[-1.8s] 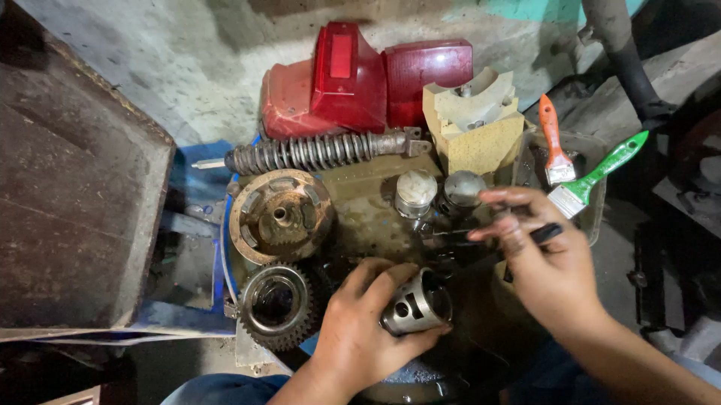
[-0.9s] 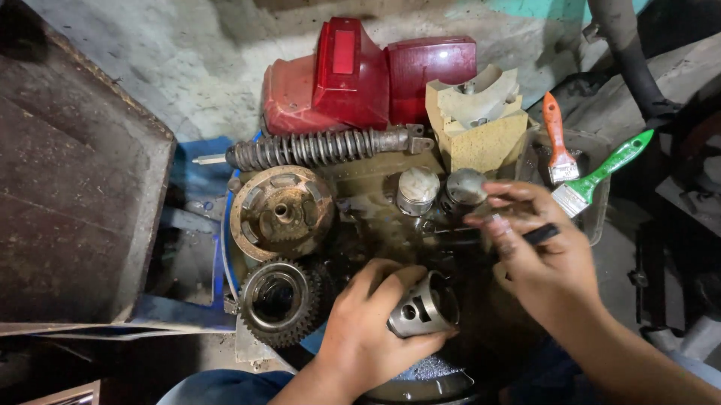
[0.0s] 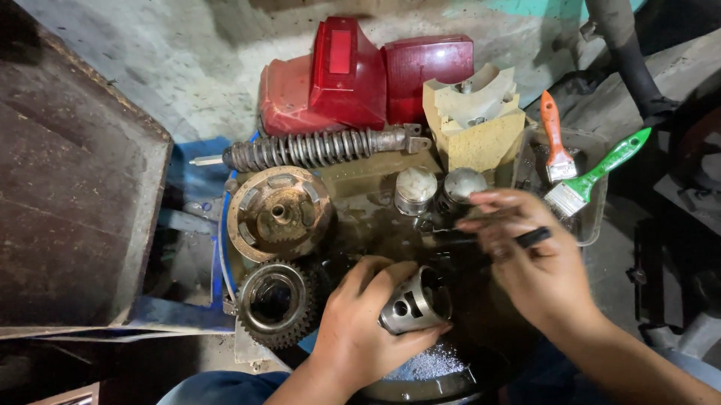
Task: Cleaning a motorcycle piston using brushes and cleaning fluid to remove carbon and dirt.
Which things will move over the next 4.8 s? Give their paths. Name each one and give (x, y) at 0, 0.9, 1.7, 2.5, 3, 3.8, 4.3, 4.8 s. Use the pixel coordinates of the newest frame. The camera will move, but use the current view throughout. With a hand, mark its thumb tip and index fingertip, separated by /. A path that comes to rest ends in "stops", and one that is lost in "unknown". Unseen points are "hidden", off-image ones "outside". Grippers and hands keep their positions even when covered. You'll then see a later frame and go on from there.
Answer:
thin black cleaning brush: (491, 255) (484, 257) (505, 250) (494, 253) (504, 252) (511, 250) (521, 247) (513, 257)
right hand: (491, 228)/(480, 218) (480, 234)/(470, 241) (508, 213)/(485, 207) (493, 222)/(477, 214) (510, 220)/(498, 229) (515, 225)/(500, 229) (529, 212)/(505, 207) (522, 224)/(504, 215)

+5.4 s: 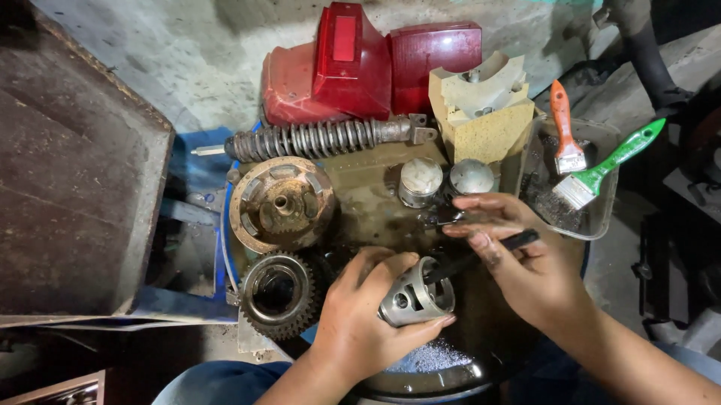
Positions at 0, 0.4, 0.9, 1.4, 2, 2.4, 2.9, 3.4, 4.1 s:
silver piston with skirt windows: (417, 292) (415, 290) (417, 292) (414, 283) (421, 294) (422, 302) (423, 306) (430, 295) (427, 295)
thin black cleaning brush: (478, 258) (489, 256) (476, 258) (518, 241) (506, 285) (516, 287) (563, 289) (519, 284) (508, 271)
left hand: (451, 316)/(413, 259) (446, 314)/(409, 256) (449, 316)/(411, 258) (447, 311)/(412, 250) (453, 324)/(421, 260) (448, 328)/(423, 270) (451, 336)/(423, 277) (456, 326)/(429, 267) (455, 326)/(429, 262)
right hand: (478, 238)/(464, 239) (492, 229)/(478, 209) (474, 231)/(453, 222) (518, 207)/(499, 210) (516, 269)/(497, 272) (520, 269)/(501, 275) (595, 253)/(551, 271) (535, 261)/(518, 277) (515, 247)/(500, 258)

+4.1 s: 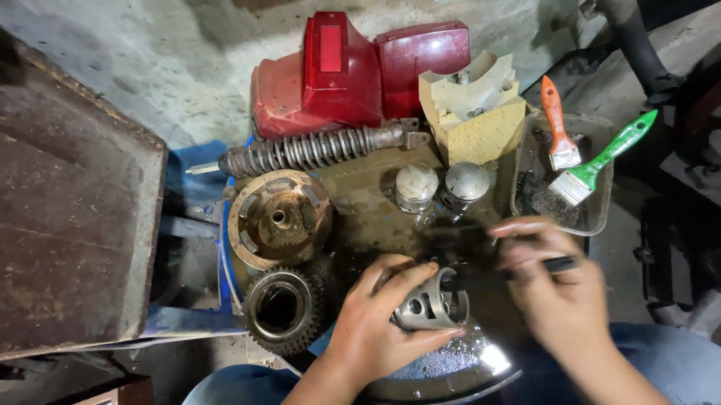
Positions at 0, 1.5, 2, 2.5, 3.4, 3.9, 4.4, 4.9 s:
silver piston with skirt windows: (430, 301) (418, 292) (423, 302) stops
thin black cleaning brush: (509, 273) (493, 268) (508, 271) (529, 267) (527, 266) (502, 272) (497, 275) (532, 265)
right hand: (514, 249)/(500, 260) (499, 245)/(486, 258) (513, 242)/(492, 236) (546, 232)/(521, 232) (542, 231)/(512, 229) (505, 249)/(489, 256) (497, 257)/(478, 254) (548, 228)/(523, 225)

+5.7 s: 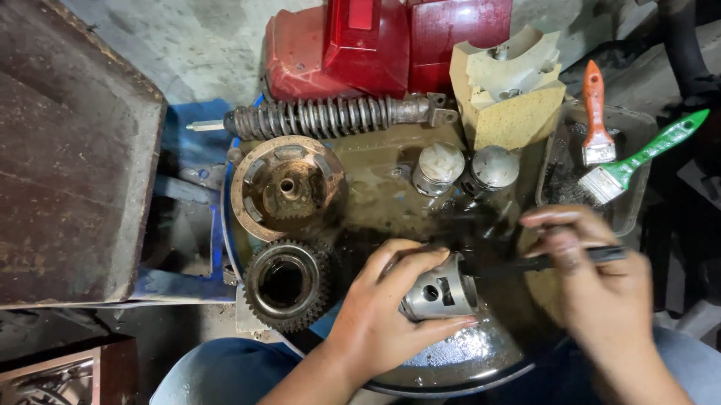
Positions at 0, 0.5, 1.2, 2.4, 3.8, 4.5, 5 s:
silver piston with skirt windows: (438, 289) (437, 289) (434, 286) (433, 287) (432, 289) (431, 286) (422, 280)
thin black cleaning brush: (541, 263) (557, 264) (538, 270) (517, 265) (538, 259) (508, 273) (509, 270)
left hand: (470, 323)/(443, 255) (470, 324)/(436, 257) (466, 328)/(429, 258) (458, 313)/(433, 261) (456, 314)/(427, 263) (458, 315)/(425, 260) (453, 306)/(411, 253)
right hand: (552, 231)/(527, 228) (586, 226)/(551, 233) (544, 249)/(526, 241) (522, 231)/(505, 221) (565, 217)/(539, 212) (507, 243)/(478, 247) (534, 266)/(513, 266)

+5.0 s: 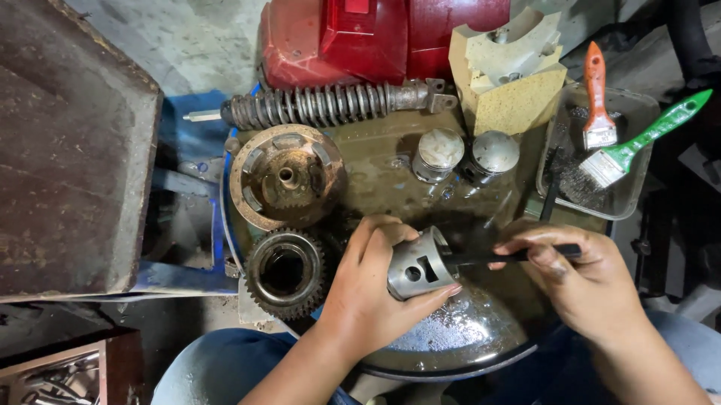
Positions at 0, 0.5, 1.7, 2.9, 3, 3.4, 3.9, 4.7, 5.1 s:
silver piston with skirt windows: (421, 266) (434, 275) (428, 270) (434, 276) (432, 273) stops
thin black cleaning brush: (509, 255) (518, 261) (512, 253) (537, 251) (525, 257) (512, 261) (523, 255) (528, 248) (520, 251)
left hand: (453, 291)/(411, 239) (464, 307)/(431, 252) (459, 304)/(422, 247) (464, 310)/(431, 252) (461, 307)/(428, 249) (461, 308)/(428, 250) (459, 304)/(425, 246) stops
right hand: (533, 250)/(513, 252) (545, 225)/(516, 252) (548, 205)/(520, 239) (594, 190)/(543, 239) (574, 203)/(539, 260) (543, 211)/(508, 256) (568, 200)/(531, 250) (585, 189)/(540, 238) (564, 196)/(529, 242)

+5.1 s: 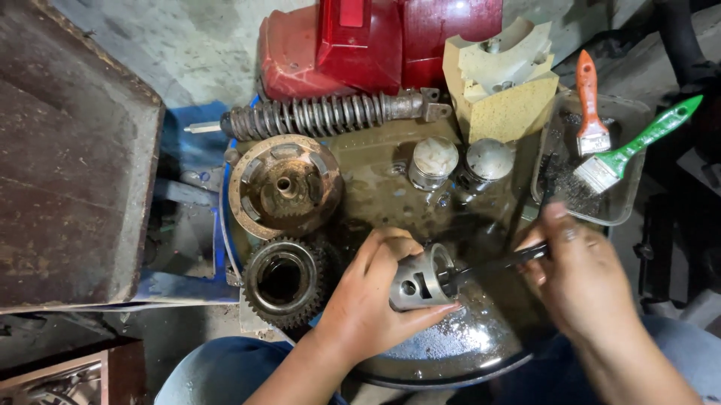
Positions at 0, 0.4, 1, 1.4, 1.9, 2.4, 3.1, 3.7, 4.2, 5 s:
thin black cleaning brush: (516, 258) (517, 260) (523, 258) (524, 256) (505, 269) (519, 260) (513, 264) (509, 268) (510, 264) (518, 261)
right hand: (558, 202)/(524, 249) (558, 207)/(521, 254) (555, 203)/(532, 253) (564, 199)/(529, 246) (529, 224)/(496, 268) (554, 206)/(525, 256) (547, 214)/(512, 264) (544, 216)/(511, 262) (541, 213)/(506, 264) (554, 207)/(529, 272)

